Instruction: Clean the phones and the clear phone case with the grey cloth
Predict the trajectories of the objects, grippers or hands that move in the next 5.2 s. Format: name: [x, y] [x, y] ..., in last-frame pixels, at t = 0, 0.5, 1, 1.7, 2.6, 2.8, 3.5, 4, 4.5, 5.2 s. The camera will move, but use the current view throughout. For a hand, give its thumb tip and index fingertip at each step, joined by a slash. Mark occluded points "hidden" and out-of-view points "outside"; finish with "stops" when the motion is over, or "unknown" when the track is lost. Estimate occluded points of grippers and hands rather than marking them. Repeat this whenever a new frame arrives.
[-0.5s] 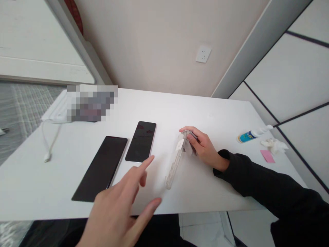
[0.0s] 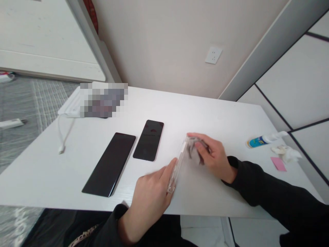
clear phone case: [179, 165] [183, 164] [180, 166] [180, 164] [183, 165] [182, 166] [183, 166] stops
grey cloth: [195, 150] [182, 181] [190, 141] [187, 144] [180, 180] [190, 146] [188, 167] [193, 153] [182, 170] [176, 183]
right hand: [197, 147]/[188, 137] [188, 174]/[173, 165] [193, 156]/[179, 147] [190, 158]/[176, 149] [190, 175]/[172, 164] [196, 160]/[179, 147] [197, 172]/[177, 160] [200, 163]/[182, 154] [194, 177]/[183, 171] [193, 178]/[179, 172]

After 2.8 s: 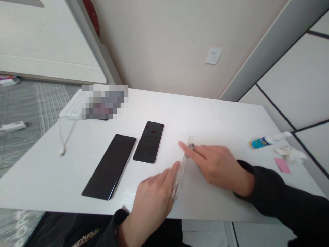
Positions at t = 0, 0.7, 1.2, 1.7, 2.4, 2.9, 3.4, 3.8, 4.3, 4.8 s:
grey cloth: [191, 147] [189, 168] [194, 154] [183, 173] [177, 186] [186, 145] [186, 160] [177, 182] [180, 161] [178, 176]
left hand: [167, 182]/[178, 165] [167, 184]/[179, 165] [166, 184]/[179, 164] [168, 184]/[179, 165] [167, 184]/[179, 166] [167, 183]/[177, 167] [162, 177]/[174, 160] [186, 193]/[176, 163] [180, 194]/[175, 154] [180, 194]/[172, 155]
right hand: [197, 162]/[179, 149] [197, 174]/[177, 162] [201, 165]/[182, 156] [195, 179]/[184, 173] [194, 181]/[179, 174] [193, 162]/[182, 156] [195, 160]/[185, 155] [185, 180]/[180, 177] [185, 170]/[179, 166] [185, 176]/[178, 169]

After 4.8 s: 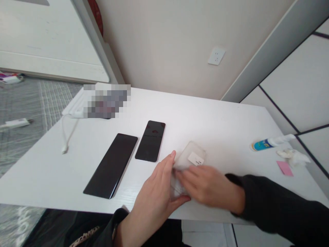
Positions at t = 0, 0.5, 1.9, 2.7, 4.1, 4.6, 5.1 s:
clear phone case: [187, 168] [184, 165] [174, 162] [179, 160] [177, 165] stops
grey cloth: [179, 176] [185, 155] [176, 154] [187, 140] stops
left hand: [180, 193]/[173, 154] [183, 188]/[172, 156] [178, 194]/[158, 152] [179, 192]/[168, 160] unknown
right hand: [186, 176]/[179, 169] [189, 162]/[182, 159] [185, 189]/[173, 161] [189, 169]/[179, 146] [192, 164]/[178, 149] stops

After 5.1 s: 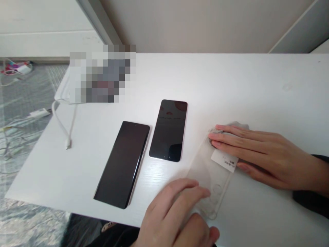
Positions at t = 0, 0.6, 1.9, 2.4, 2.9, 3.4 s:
grey cloth: [229, 131] [223, 162] [218, 162] [230, 141] [217, 170] [224, 130]
right hand: [237, 162]/[217, 143] [226, 227]/[201, 187] [227, 225]/[201, 176] [227, 216]/[204, 164] [229, 222]/[201, 178] [224, 210]/[204, 153]

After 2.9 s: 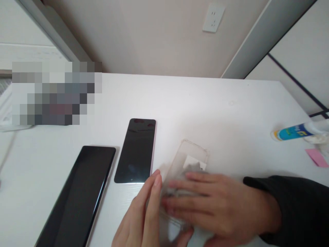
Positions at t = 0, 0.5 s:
grey cloth: [186, 185] [189, 144]
right hand: [198, 240]/[171, 197] [194, 227]/[172, 170]

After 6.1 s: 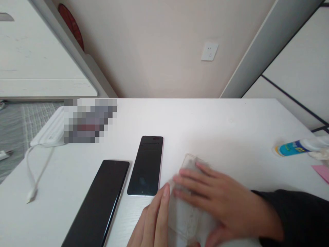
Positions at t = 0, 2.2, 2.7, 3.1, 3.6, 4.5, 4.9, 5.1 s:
clear phone case: hidden [216, 234] [216, 214] [196, 198] [201, 196] [199, 192] stops
grey cloth: [193, 172] [264, 188] [205, 175] [201, 170] [193, 189] [199, 171] [190, 194] [194, 166]
right hand: outside/[174, 198] [273, 200]/[264, 212] [218, 172]/[202, 177] [214, 175]/[201, 174] [203, 192]/[199, 187] [206, 189]/[205, 188] [201, 193]/[196, 188] [202, 178]/[192, 172]

